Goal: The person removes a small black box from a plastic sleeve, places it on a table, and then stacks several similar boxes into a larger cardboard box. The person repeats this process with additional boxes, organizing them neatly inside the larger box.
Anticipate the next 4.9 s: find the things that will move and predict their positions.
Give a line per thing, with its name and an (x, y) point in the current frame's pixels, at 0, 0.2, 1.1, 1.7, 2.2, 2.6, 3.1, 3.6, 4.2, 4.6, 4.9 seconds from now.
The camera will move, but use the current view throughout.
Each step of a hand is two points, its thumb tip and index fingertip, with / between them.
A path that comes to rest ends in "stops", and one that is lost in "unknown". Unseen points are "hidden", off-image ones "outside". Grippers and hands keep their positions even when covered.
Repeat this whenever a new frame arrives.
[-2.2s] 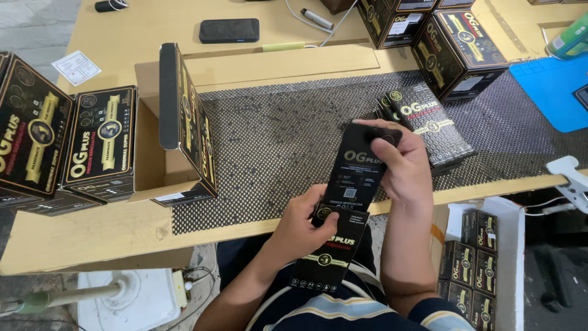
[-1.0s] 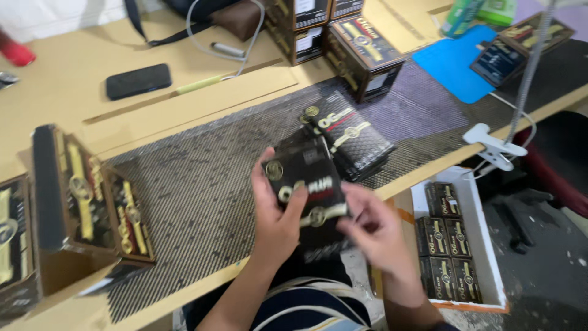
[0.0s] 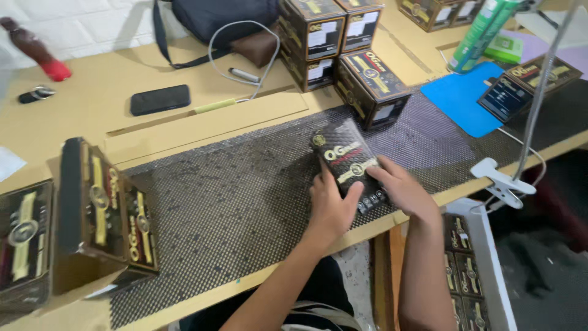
black OG Plus sleeve: (349, 167) (331, 174) (249, 220) (276, 197) hidden hidden hidden hidden hidden hidden hidden
stack of black OG Plus sleeves: (347, 173) (331, 172) (240, 189) (272, 178) (383, 166) (323, 134) (190, 195) (176, 216) (201, 214) (196, 219) (196, 219)
black and gold OG Plus box: (101, 225) (101, 225) (101, 225) (103, 215) (191, 202) (171, 218) (128, 248) (171, 216) (220, 207) (204, 214) (204, 214)
left hand: (360, 183)/(318, 154) (327, 204)/(282, 159) (227, 241)/(175, 196) (71, 295)/(52, 280) (261, 207)/(245, 186) (107, 227)/(34, 213) (62, 267)/(61, 214) (73, 264)/(93, 227) (131, 248)/(150, 260) (98, 266)/(80, 237) (209, 267)/(204, 241)
right hand: (359, 167)/(370, 159) (350, 188)/(353, 150) (251, 238)/(244, 205) (268, 218)/(266, 188) (349, 206)/(353, 188) (324, 210)/(325, 175) (213, 256)/(192, 166) (190, 277)/(175, 184) (217, 259)/(190, 196) (236, 235)/(225, 207) (241, 260)/(226, 232)

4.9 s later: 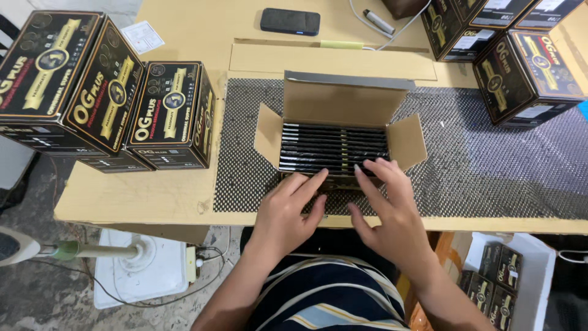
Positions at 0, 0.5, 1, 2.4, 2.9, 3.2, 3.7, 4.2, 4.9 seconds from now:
black and gold OG Plus box: (335, 147) (335, 147) (335, 147) (333, 152) (337, 159) (335, 157) (338, 152) (335, 152) (473, 88)
left hand: (323, 197)/(328, 173) (328, 188)/(324, 159) (333, 190)/(323, 159) (257, 130)/(234, 105) (314, 181)/(293, 127) (301, 173)/(305, 153) (300, 169)/(305, 152) (294, 160)/(304, 147) (452, 70)/(436, 54)
right hand: (349, 203)/(352, 172) (340, 202)/(349, 169) (339, 201)/(350, 169) (413, 133)/(407, 123) (382, 174)/(385, 154) (376, 181)/(378, 161) (382, 177)/(377, 158) (373, 194)/(372, 161) (471, 127)/(499, 101)

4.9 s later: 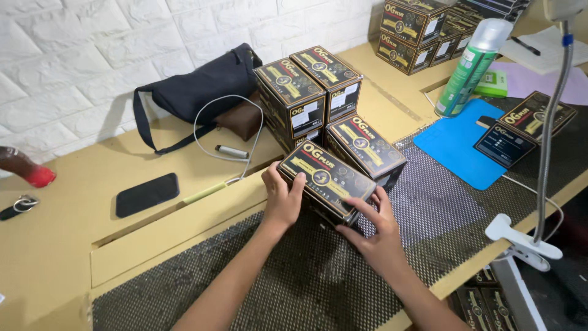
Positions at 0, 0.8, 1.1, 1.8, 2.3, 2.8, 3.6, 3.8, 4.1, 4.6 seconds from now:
black and gold OG Plus box: (325, 184) (318, 161) (306, 216) stops
left hand: (301, 178)/(284, 166) (336, 206)/(328, 182) (326, 226)/(340, 197) outside outside outside outside outside outside outside
right hand: (338, 229)/(344, 200) (343, 231)/(347, 213) (339, 238)/(327, 216) outside outside (204, 330)/(182, 290) outside/(190, 330) outside/(207, 283) outside outside

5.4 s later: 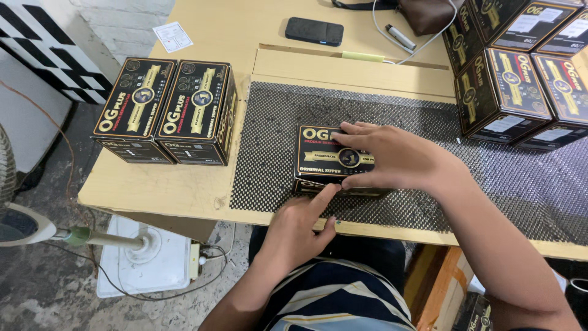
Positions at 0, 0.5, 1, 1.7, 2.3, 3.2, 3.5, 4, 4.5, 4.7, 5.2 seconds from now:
black and gold OG Plus box: (344, 160) (349, 160) (352, 161) (347, 154) (346, 153) (344, 157) (356, 154) (341, 132) (350, 133) (326, 129) (277, 124)
stack of black OG Plus sleeves: hidden hidden (350, 158) (350, 158) (330, 156) (325, 159) (347, 146) (400, 137) (421, 180) (387, 146) (334, 141)
black OG Plus sleeve: hidden hidden hidden hidden hidden hidden hidden (399, 136) (391, 140) (389, 142) (334, 136)
left hand: (333, 222)/(336, 185) (331, 218)/(339, 182) (355, 181)/(343, 137) (273, 161)/(285, 149) (338, 214)/(335, 171) (337, 237)/(340, 192) (310, 203)/(292, 174) (335, 154)/(303, 92) (294, 128)/(295, 113) (277, 131)/(277, 103) (241, 176)/(256, 161)
right hand: (339, 189)/(334, 138) (346, 180)/(337, 143) (367, 132)/(351, 117) (406, 202)/(413, 166) (332, 159)/(338, 131) (335, 195)/(337, 144) (355, 176)/(356, 126) (376, 137)/(377, 124) (418, 125)/(400, 134) (387, 120)/(371, 130) (335, 126)/(328, 136)

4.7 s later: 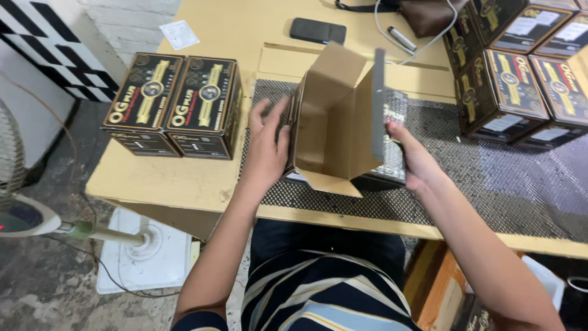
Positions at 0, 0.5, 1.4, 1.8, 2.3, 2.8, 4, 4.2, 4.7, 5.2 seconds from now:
black and gold OG Plus box: (333, 124) (286, 117) (256, 116) (252, 113) (244, 115) (240, 112) stops
stack of black OG Plus sleeves: (390, 143) (338, 137) (307, 135) (303, 131) (294, 135) stops
black OG Plus sleeve: (392, 138) (336, 131) (306, 130) (304, 126) (290, 130) (292, 130) (396, 194) (398, 201) (391, 184) (393, 160)
silver-backed phone screen with flex cable: hidden hidden hidden hidden hidden hidden hidden hidden (484, 207) (394, 195)
left hand: (284, 125)/(285, 97) (250, 168)/(264, 153) (230, 166)/(226, 145) (229, 170)/(224, 148) (222, 166)/(209, 145) (218, 177)/(185, 172) (363, 221)/(385, 180) (369, 220)/(384, 188) (357, 210)/(376, 173) (362, 217)/(371, 188)
right hand: (391, 117)/(375, 127) (340, 122)/(332, 132) (319, 141)/(334, 125) (312, 140)/(326, 116) (300, 146)/(314, 116) (298, 146)/(298, 126) (464, 208)/(452, 208) (451, 214)/(445, 211) (513, 227)/(514, 212) (422, 167)/(416, 162)

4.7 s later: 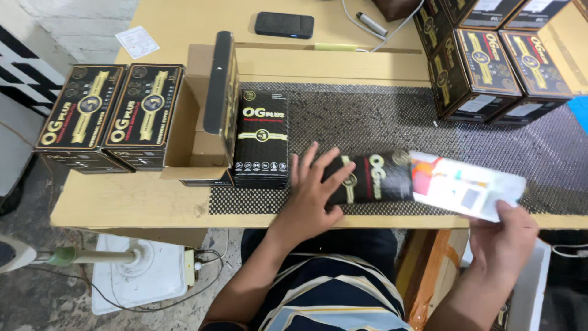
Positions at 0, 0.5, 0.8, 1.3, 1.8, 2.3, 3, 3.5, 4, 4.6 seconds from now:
black OG Plus sleeve: (366, 178) (363, 155) stops
silver-backed phone screen with flex cable: (467, 187) (375, 185) (350, 155) (344, 149) (343, 152) (329, 142) (331, 140) (327, 140) (330, 130) (326, 140)
left hand: (339, 205)/(353, 166) (344, 212)/(351, 181) (342, 194)/(343, 171) (337, 189)/(339, 167) (340, 194)/(339, 170) (323, 177)/(329, 152) (324, 185)/(332, 167) (335, 195)/(323, 149) (337, 183)/(327, 141) (323, 172)/(320, 143)
right hand: (496, 204)/(496, 188) (402, 153)/(396, 148) (373, 153)/(373, 146) (358, 161)/(358, 152) (346, 163)/(353, 163) (337, 184)/(339, 186) (326, 172)/(333, 171) (350, 243)/(357, 235) (338, 191)/(337, 186) (350, 191)/(343, 193)

